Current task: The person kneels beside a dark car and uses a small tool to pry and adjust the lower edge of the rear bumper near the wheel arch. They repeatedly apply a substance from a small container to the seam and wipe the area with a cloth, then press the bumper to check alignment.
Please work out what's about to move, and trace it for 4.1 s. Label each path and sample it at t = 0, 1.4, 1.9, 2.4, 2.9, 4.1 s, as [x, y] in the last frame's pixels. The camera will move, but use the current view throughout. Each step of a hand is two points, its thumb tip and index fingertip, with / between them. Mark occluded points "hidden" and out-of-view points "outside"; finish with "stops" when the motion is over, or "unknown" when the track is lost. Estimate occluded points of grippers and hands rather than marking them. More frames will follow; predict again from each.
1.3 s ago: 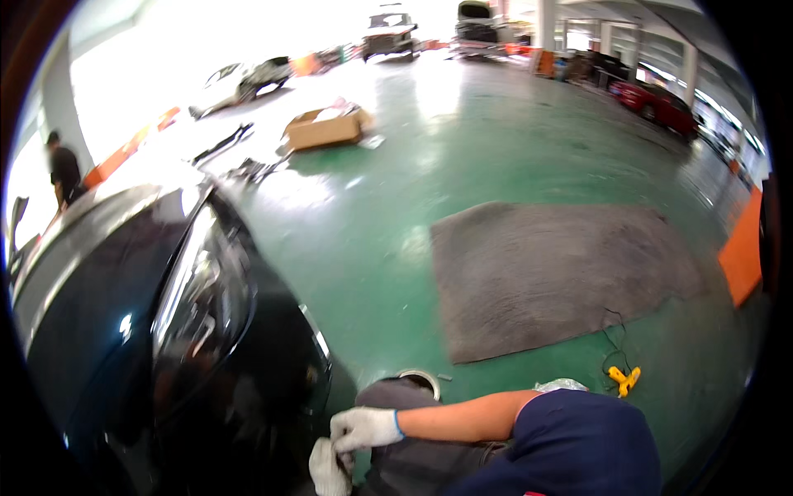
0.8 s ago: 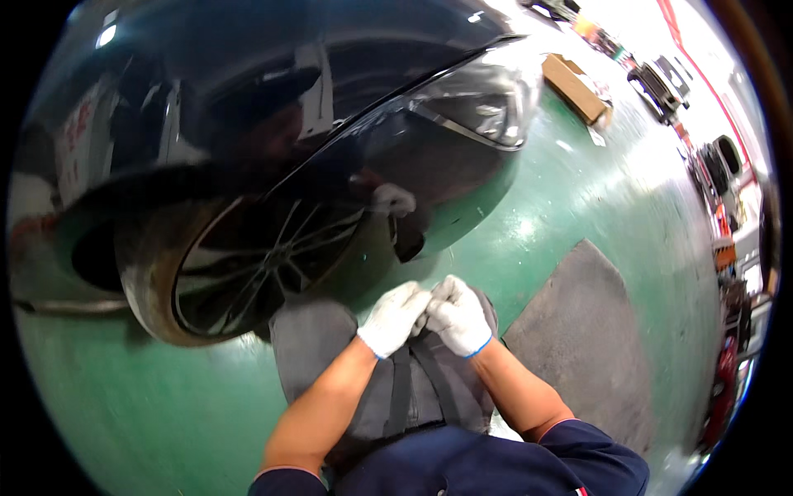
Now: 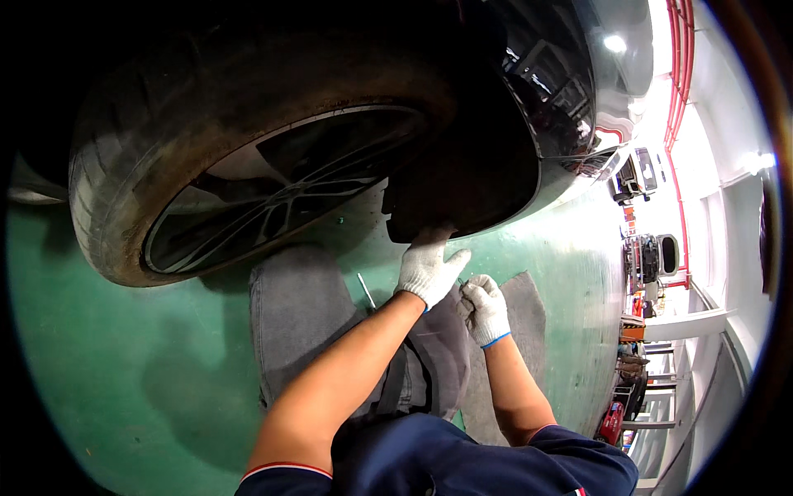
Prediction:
small dark screw: hidden [455, 292] [452, 292] [446, 291] [422, 281] [413, 284]
left hand: [466, 251]/[446, 227] [404, 240]/[393, 239] [402, 240]/[393, 240] [405, 245]/[398, 246] [403, 235]/[390, 224] [393, 238]/[387, 238]
right hand: [468, 286]/[473, 286] [455, 295]/[459, 297] [454, 296]/[456, 298] [454, 295]/[455, 297] [428, 286]/[432, 287] [421, 288]/[425, 288]

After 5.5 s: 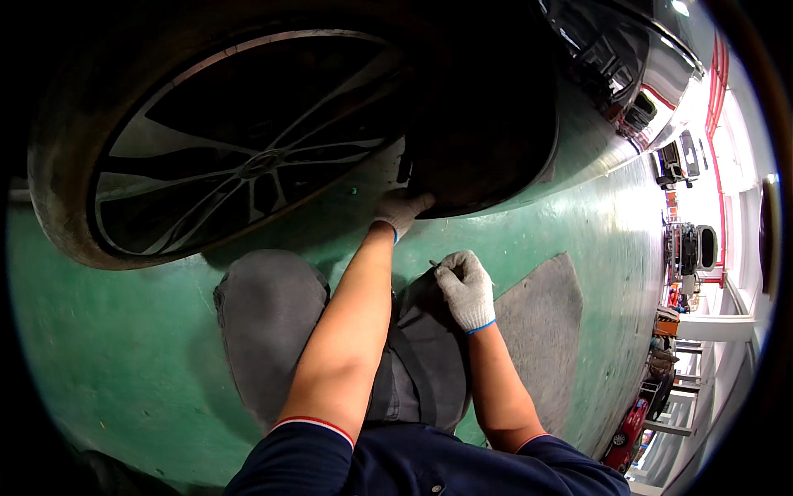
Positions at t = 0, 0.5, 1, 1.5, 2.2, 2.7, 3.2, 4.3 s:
left hand: [434, 195]/[421, 196] [400, 189]/[402, 194] [424, 190]/[432, 201] [438, 189]/[436, 206] [463, 192]/[441, 174] [441, 195]/[439, 206] [441, 195]/[446, 213] [522, 147]/[527, 126]
right hand: [441, 271]/[445, 271] [439, 271]/[443, 269] [442, 271]/[448, 270] [439, 268]/[445, 267] [445, 267]/[449, 268] [453, 269]/[458, 270] [456, 262]/[459, 264] [513, 214]/[513, 221]

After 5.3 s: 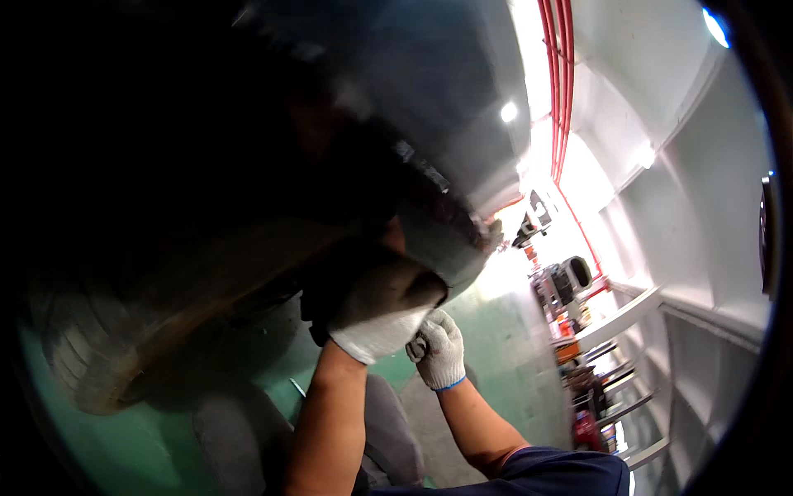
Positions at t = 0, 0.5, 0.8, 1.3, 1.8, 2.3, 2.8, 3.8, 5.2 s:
left hand: [440, 288]/[432, 293] [381, 255]/[372, 237] [386, 244]/[382, 204] [362, 238]/[365, 187] [360, 234]/[361, 183] [344, 203]/[347, 179] [348, 226]/[354, 199] [345, 357]/[324, 361] [371, 312]/[369, 308]
right hand: [423, 321]/[420, 324] [392, 306]/[384, 312] [392, 306]/[385, 309] [389, 308]/[381, 308] [390, 310]/[382, 310] [391, 307]/[382, 310] [392, 308]/[383, 313] [331, 358]/[340, 323] [385, 361]/[385, 350]

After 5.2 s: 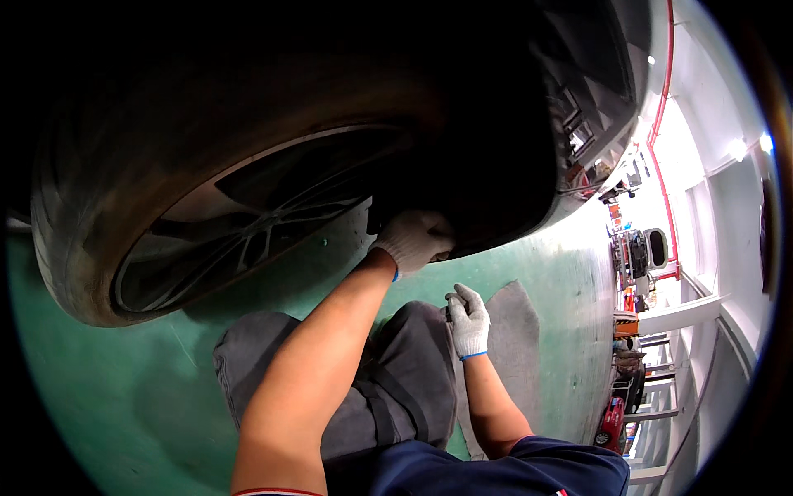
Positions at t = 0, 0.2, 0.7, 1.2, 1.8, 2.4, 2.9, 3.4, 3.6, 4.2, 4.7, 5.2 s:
left hand: [447, 246]/[446, 241] [449, 244]/[447, 241] [448, 245]/[443, 242] [449, 239]/[444, 241] [448, 254]/[444, 253] [456, 241]/[447, 237] [438, 234]/[442, 228] [458, 239]/[453, 235] [444, 238]/[444, 230] [376, 185]/[374, 185] [306, 178]/[295, 171] [325, 264]/[310, 265]
right hand: [453, 301]/[456, 288] [455, 302]/[458, 290] [462, 263]/[461, 265] [464, 256]/[465, 261] [466, 252]/[467, 258] [469, 250]/[466, 256] [473, 250]/[471, 258] [474, 251]/[475, 259] [473, 251]/[473, 259] [448, 289]/[446, 288] [410, 378]/[410, 379] [365, 396]/[381, 400]

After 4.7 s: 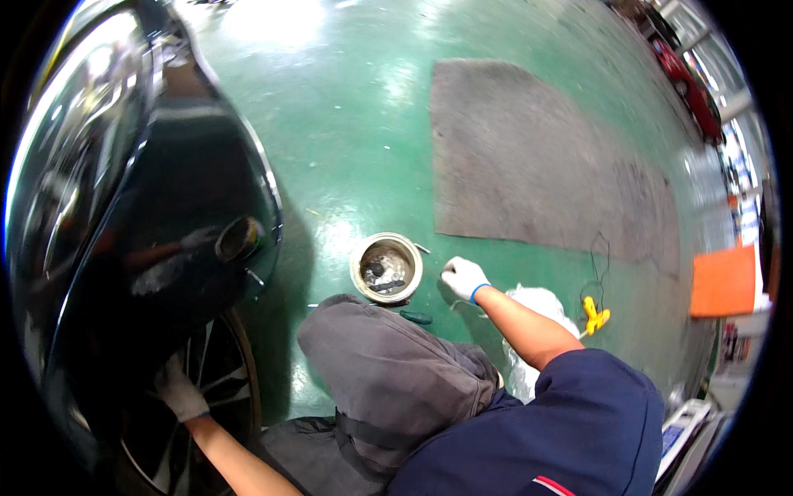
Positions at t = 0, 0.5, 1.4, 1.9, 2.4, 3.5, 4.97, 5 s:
green-handled screwdriver: hidden [470, 309] [318, 350] [233, 344] [228, 325] [207, 335] [243, 347] [245, 343]
left hand: [165, 351]/[166, 342] [243, 344]/[244, 350] [239, 368]/[241, 369] [191, 354]/[199, 346] [185, 351]/[195, 341] [169, 350]/[189, 331] [248, 379]/[258, 352] [253, 378]/[263, 351]
right hand: [441, 276]/[447, 271] [432, 321]/[453, 304] [348, 359]/[340, 359] [230, 354]/[221, 350] [223, 338]/[216, 333] [193, 317]/[192, 317] [226, 323]/[220, 316] [231, 319]/[223, 314]

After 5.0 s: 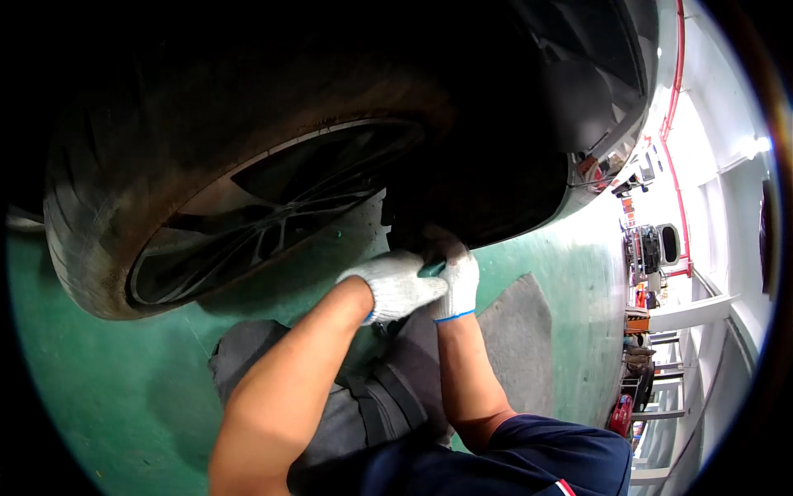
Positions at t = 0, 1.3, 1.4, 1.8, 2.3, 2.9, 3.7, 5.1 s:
green-handled screwdriver: [431, 265] [430, 246] [431, 246] [420, 245] stops
left hand: [447, 292]/[428, 283] [439, 251]/[426, 246] [445, 256]/[425, 249] [423, 269]/[414, 256] [412, 272]/[396, 254] [410, 264]/[398, 235] [425, 237]/[406, 246] [429, 276]/[409, 265]
right hand: [441, 245]/[429, 233] [449, 230]/[430, 236] [447, 233]/[433, 233] [418, 266]/[419, 249] [417, 261]/[412, 244] [421, 262]/[417, 230] [443, 227]/[421, 239] [422, 253]/[422, 239]

